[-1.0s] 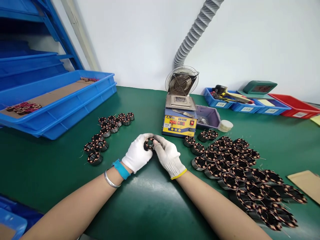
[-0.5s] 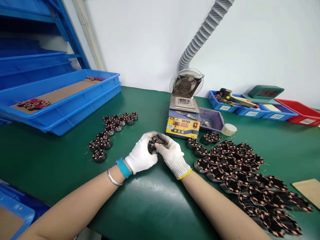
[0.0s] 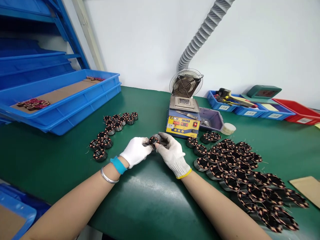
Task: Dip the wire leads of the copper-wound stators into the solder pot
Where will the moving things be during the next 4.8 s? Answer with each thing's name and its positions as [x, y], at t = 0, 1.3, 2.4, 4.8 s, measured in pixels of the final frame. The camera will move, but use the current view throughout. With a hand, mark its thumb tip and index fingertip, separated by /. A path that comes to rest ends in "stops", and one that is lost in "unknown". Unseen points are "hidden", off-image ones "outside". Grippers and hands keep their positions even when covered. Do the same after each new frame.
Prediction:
left hand: [153, 147]/[153, 149] [140, 131]/[139, 135] [161, 152]/[156, 140] [163, 150]/[155, 133]

